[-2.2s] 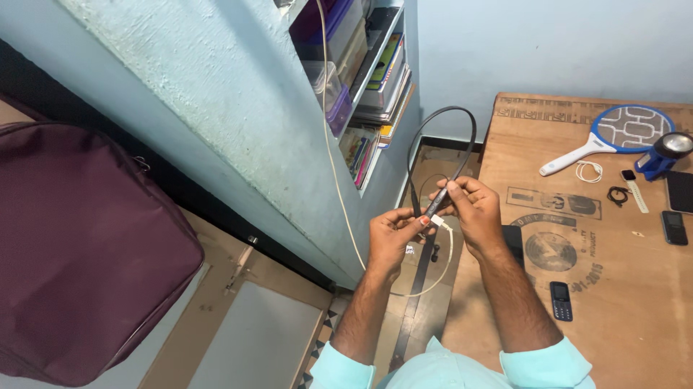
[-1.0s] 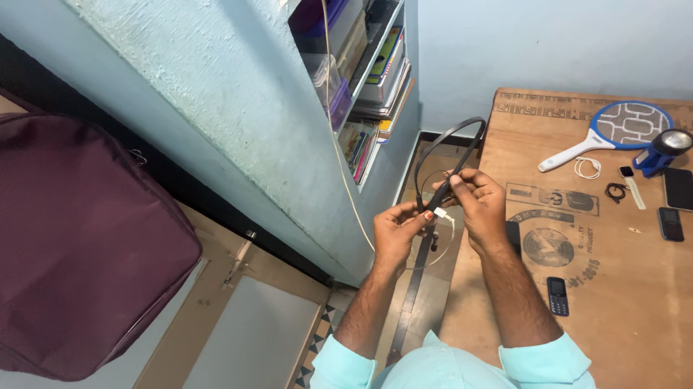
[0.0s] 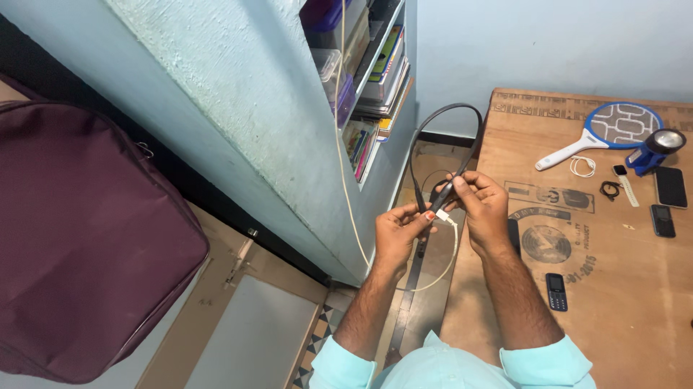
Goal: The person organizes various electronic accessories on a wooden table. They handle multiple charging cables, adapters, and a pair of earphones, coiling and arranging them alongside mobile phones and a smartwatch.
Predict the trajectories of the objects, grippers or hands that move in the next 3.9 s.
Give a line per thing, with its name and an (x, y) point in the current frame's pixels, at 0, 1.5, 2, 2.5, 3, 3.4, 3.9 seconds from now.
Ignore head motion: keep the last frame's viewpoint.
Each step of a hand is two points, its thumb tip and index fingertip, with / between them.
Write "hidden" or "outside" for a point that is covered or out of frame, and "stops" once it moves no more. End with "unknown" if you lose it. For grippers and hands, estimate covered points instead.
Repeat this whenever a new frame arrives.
black neckband earphones: (467, 160) (482, 158) stops
right hand: (458, 178)/(449, 178) (473, 173)/(460, 177) (467, 178)/(455, 180) stops

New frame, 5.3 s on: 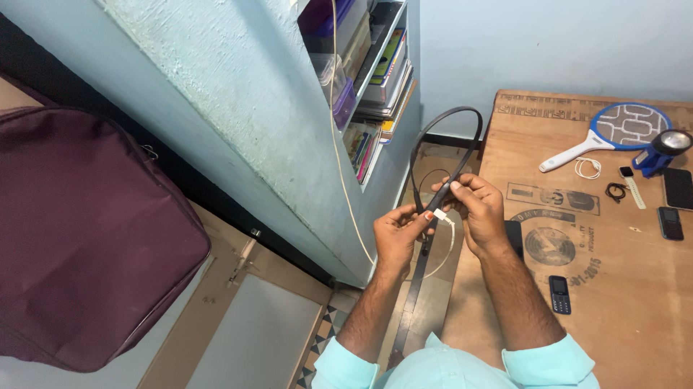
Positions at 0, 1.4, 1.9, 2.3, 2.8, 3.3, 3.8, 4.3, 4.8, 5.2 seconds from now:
black neckband earphones: (463, 161) (476, 167) (472, 162) (480, 161) (486, 159) (486, 157) (485, 161) (472, 160) (465, 161) (460, 162)
white charging cable: (351, 211) (353, 202) (348, 204) (355, 210) (365, 209) (370, 207) (369, 210) (365, 214) (360, 213) (357, 213)
left hand: (429, 214)/(427, 206) (432, 212)/(431, 203) (431, 208)/(430, 199) (440, 211)/(438, 203) (446, 211)/(441, 204) (452, 210)/(447, 200) (453, 215)/(450, 206) (446, 218)/(443, 209) (438, 218)/(435, 208) (432, 217)/(430, 207)
right hand: (457, 184)/(449, 182) (466, 184)/(459, 178) (460, 183)/(454, 178) (471, 179)/(464, 177) (479, 176)/(471, 176) (479, 176)/(471, 175) (481, 179)/(474, 177) (469, 181)/(460, 180) (461, 182)/(452, 181) (455, 182)/(445, 182)

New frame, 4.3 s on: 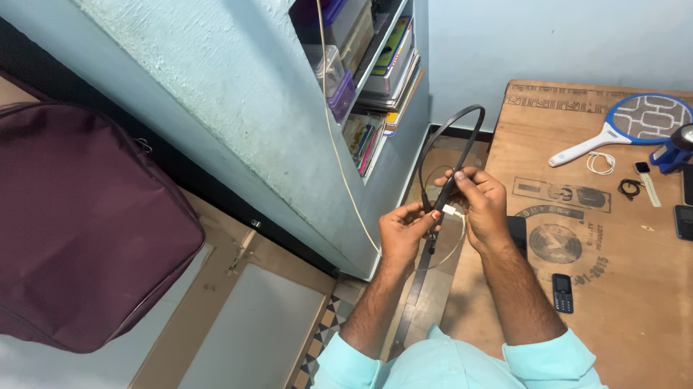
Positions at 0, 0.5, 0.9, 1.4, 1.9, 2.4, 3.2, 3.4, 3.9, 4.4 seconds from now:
black neckband earphones: (465, 155) (457, 156) (452, 156) (453, 156) (456, 156) (468, 153) (482, 153) (483, 154) (479, 154) (483, 160)
white charging cable: (356, 207) (351, 207) (349, 206) (345, 205) (346, 205) (349, 205) (363, 206) (362, 209) (364, 219) (368, 226)
left hand: (437, 213)/(434, 203) (429, 213)/(427, 203) (423, 212)/(422, 201) (416, 209)/(417, 200) (419, 209)/(420, 202) (425, 207)/(425, 199) (437, 205)/(439, 197) (439, 206)/(441, 199) (438, 211)/(439, 204) (442, 220)/(440, 212)
right hand: (461, 175)/(453, 174) (453, 176)/(444, 176) (446, 176)/(437, 176) (445, 179)/(435, 178) (448, 176)/(441, 176) (459, 172)/(448, 171) (470, 176)/(462, 176) (472, 177)/(463, 176) (469, 177)/(461, 178) (475, 183)/(469, 183)

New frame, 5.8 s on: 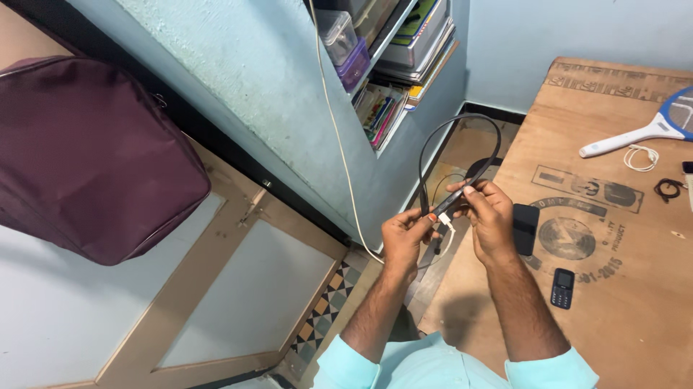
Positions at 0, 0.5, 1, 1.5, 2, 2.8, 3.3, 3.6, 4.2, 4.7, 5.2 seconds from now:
black neckband earphones: (485, 166) (493, 163) (475, 155) (462, 156) (471, 143) (447, 123) (437, 120) (434, 118) (439, 121) (446, 127) (448, 129)
white charging cable: (352, 200) (359, 194) (353, 191) (345, 196) (351, 188) (340, 172) (335, 164) (331, 161) (330, 163) (337, 170) (340, 173)
left hand: (432, 215)/(433, 210) (438, 210)/(439, 205) (428, 203)/(429, 197) (418, 204)/(419, 198) (424, 191)/(426, 186) (410, 174)/(414, 168) (401, 166)/(406, 161) (400, 166)/(403, 160) (400, 169)/(402, 163) (405, 176)/(407, 169) (407, 177)/(409, 170)
right hand: (470, 188)/(464, 186) (474, 186)/(467, 184) (460, 178)/(454, 176) (448, 178)/(442, 178) (456, 165)/(450, 163) (437, 148)/(433, 148) (427, 140)/(424, 138) (426, 135)/(423, 133) (431, 140)/(429, 138) (437, 147)/(432, 145) (436, 150)/(431, 149)

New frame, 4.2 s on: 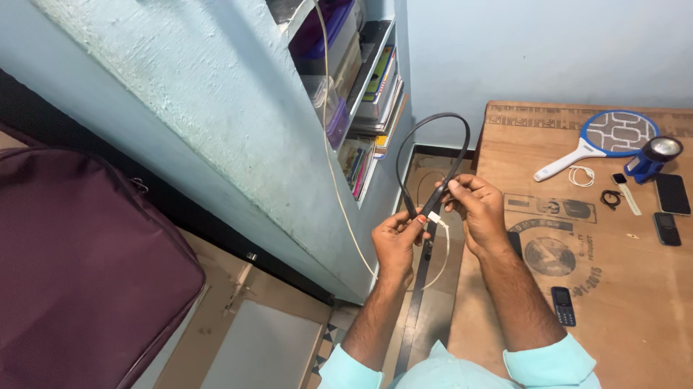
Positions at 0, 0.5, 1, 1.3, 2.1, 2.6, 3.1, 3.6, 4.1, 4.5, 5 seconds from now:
black neckband earphones: (457, 164) (465, 169) (467, 171) (467, 171) (473, 178) (471, 177) (457, 184) (447, 187) (422, 202) (380, 210) (369, 198)
white charging cable: (345, 218) (353, 224) (357, 227) (359, 226) (370, 229) (373, 230) (366, 233) (371, 233) (361, 218) (357, 207) (347, 169)
left hand: (424, 216)/(422, 209) (429, 222)/(427, 215) (430, 223)/(429, 215) (431, 223)/(429, 215) (446, 230)/(436, 221) (444, 230)/(437, 222) (441, 231)/(442, 221) (439, 236)/(419, 223) (425, 244)/(405, 234) (415, 239)/(397, 223) (392, 211)/(395, 203)
right hand: (453, 183)/(449, 182) (459, 190)/(454, 188) (459, 193)/(453, 192) (458, 197)/(450, 193) (462, 204)/(453, 196) (461, 212)/(451, 203) (451, 227)/(439, 221) (452, 231)/(440, 229) (434, 238)/(425, 229) (423, 235)/(414, 228) (409, 221)/(415, 210)

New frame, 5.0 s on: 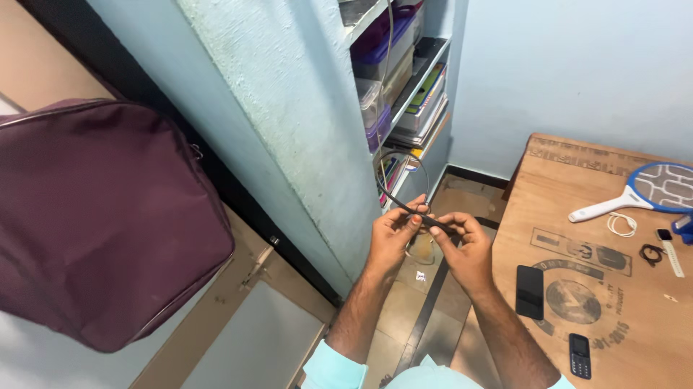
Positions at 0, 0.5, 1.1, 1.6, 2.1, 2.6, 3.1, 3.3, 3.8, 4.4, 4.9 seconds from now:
black neckband earphones: (398, 203) (390, 195) (401, 173) (451, 174) (442, 177) (433, 177) (421, 170) (413, 165) (408, 133) (385, 138) (327, 104)
white charging cable: (382, 173) (385, 161) (352, 197) (350, 208) (388, 179) (356, 207) (361, 195) (362, 189) (392, 240) (415, 285) (380, 271)
left hand: (419, 218)/(423, 211) (401, 202)/(414, 202) (414, 212)/(417, 195) (420, 214)/(410, 199) (410, 210)/(407, 211) (426, 231)/(415, 205) (415, 220)/(409, 204) (412, 209)/(408, 194) (409, 183)/(407, 171) (386, 176)/(386, 169) (338, 154)/(337, 144)
right hand: (434, 230)/(441, 221) (426, 226)/(432, 215) (416, 233)/(423, 215) (435, 224)/(437, 215) (439, 217)/(436, 213) (431, 213)/(431, 203) (421, 208)/(418, 196) (420, 203)/(417, 189) (410, 184)/(414, 160) (310, 54)/(318, 36) outside

